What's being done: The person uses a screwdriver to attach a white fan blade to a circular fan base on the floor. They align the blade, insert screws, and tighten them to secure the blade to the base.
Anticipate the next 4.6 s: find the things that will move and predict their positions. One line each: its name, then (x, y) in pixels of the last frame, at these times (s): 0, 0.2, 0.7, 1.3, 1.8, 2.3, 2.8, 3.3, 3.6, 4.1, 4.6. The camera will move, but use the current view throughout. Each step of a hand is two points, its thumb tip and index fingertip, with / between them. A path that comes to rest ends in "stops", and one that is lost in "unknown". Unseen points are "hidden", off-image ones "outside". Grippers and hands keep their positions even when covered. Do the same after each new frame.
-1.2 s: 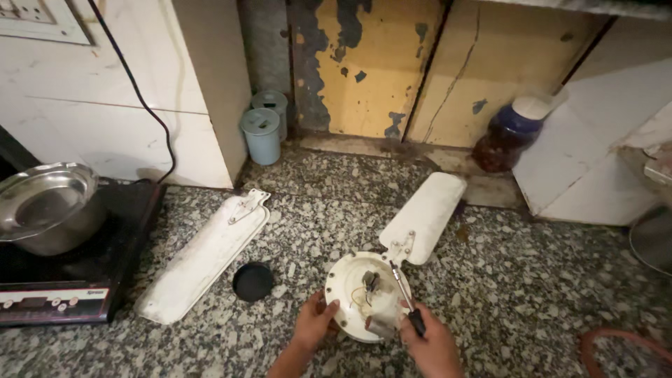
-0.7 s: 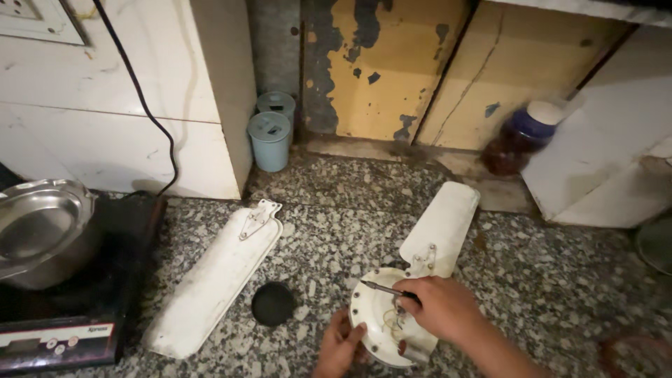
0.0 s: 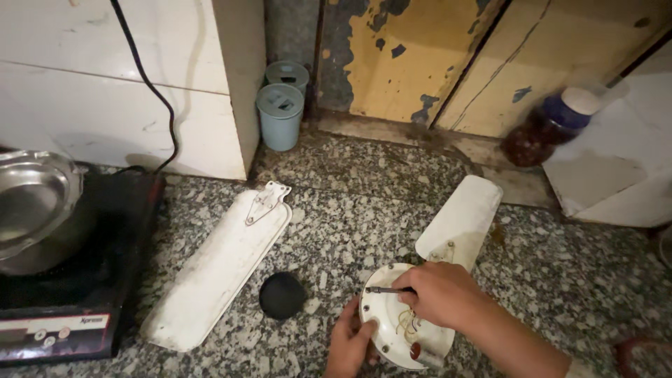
black-handled screwdriver: (394, 290) (397, 293) (393, 287) (382, 282) (384, 280) (385, 281) (388, 279) (391, 279) (393, 278) (386, 282) (390, 277)
left hand: (374, 322)/(362, 298) (374, 323)/(365, 298) (370, 319)/(364, 295) (371, 320)/(366, 293) (372, 319)/(361, 292) (372, 318)/(361, 291) (372, 319)/(362, 292) (372, 317)/(361, 291) (373, 322)/(359, 289) (379, 326)/(371, 278) (377, 324)/(371, 283)
right hand: (402, 299)/(398, 293) (406, 303)/(402, 297) (403, 293)/(402, 293) (406, 287)/(405, 283) (406, 287)/(405, 281) (393, 282)/(411, 277) (396, 284)/(407, 275) (396, 290)/(410, 274) (409, 282)/(402, 263) (391, 279)/(406, 275) (402, 279)/(394, 257)

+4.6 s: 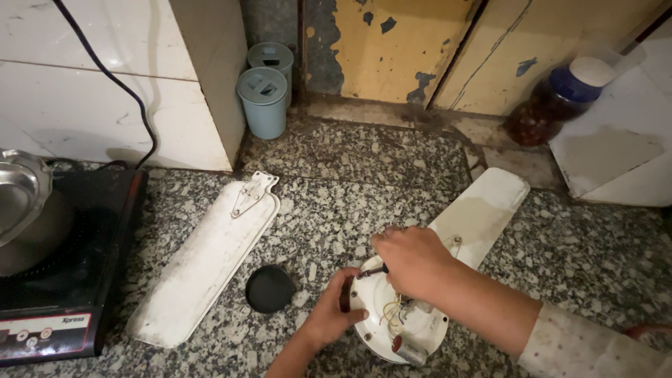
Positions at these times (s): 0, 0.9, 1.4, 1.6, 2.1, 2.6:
right hand: (390, 272)/(383, 248) (382, 274)/(400, 268) (394, 284)/(392, 256) (387, 275)/(403, 267) (388, 282)/(389, 255) (378, 272)/(400, 267)

